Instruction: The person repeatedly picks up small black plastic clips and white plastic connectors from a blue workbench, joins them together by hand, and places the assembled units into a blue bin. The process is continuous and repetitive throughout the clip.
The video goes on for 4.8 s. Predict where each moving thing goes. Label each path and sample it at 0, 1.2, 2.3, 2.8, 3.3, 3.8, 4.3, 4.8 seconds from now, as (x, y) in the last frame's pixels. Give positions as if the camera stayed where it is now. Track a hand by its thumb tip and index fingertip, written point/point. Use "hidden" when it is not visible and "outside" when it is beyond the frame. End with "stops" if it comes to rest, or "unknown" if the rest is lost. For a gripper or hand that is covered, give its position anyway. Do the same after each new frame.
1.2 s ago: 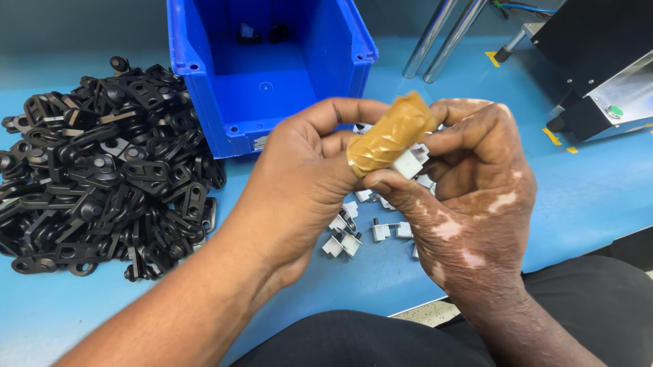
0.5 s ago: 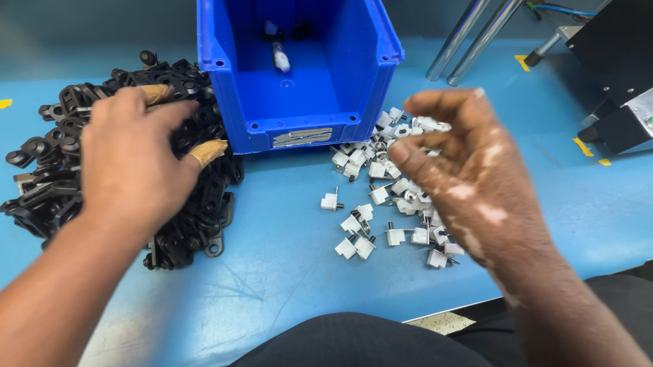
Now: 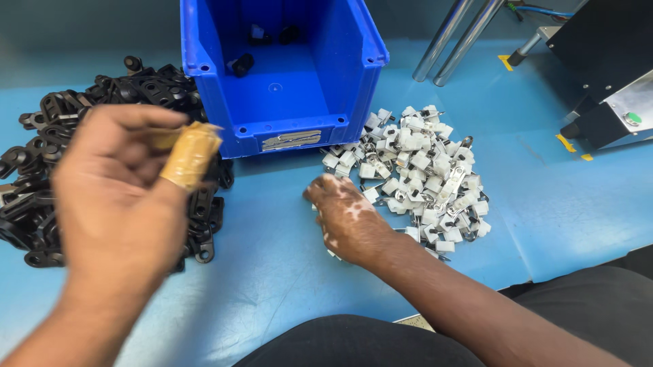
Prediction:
black plastic clip: hidden (351, 197) (354, 200) (362, 186) (387, 143) (398, 133) (410, 120) (412, 116)
white plastic connector: hidden (382, 172) (384, 174) (387, 171) (411, 131) (436, 128) (462, 131) (422, 145)
left hand: (202, 146)/(180, 124) (332, 170)/(354, 171) (330, 185)/(353, 183) (347, 168)/(374, 170) (372, 155)/(382, 100) (397, 148)/(395, 126) (368, 120)/(360, 95) (389, 122)/(378, 79)
right hand: (319, 215)/(308, 191) (381, 184)/(377, 162) (388, 190)/(388, 162) (396, 188)/(386, 159) (396, 152)/(413, 113) (410, 149)/(451, 118) (428, 153)/(450, 130) (395, 147)/(414, 120)

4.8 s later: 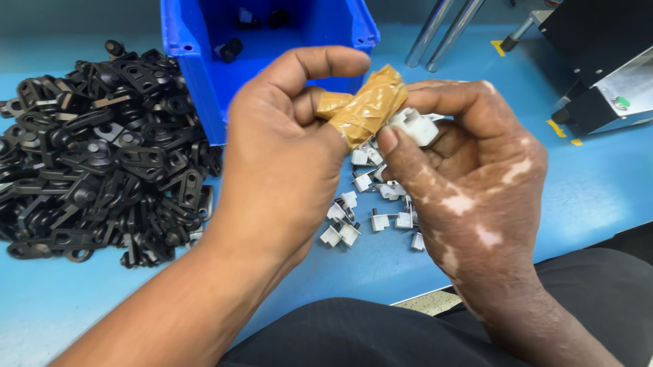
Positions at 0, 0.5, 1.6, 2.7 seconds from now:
black plastic clip: (406, 98) (408, 93) (340, 196) (231, 58)
white plastic connector: (416, 127) (394, 135) (354, 200) (218, 59)
left hand: (381, 99)/(368, 54) (372, 116)/(376, 77) (273, 196)/(265, 193) (155, 116)/(159, 81)
right hand: (386, 125)/(407, 97) (367, 152)/(413, 111) (351, 207)/(353, 176) (326, 253)/(328, 216)

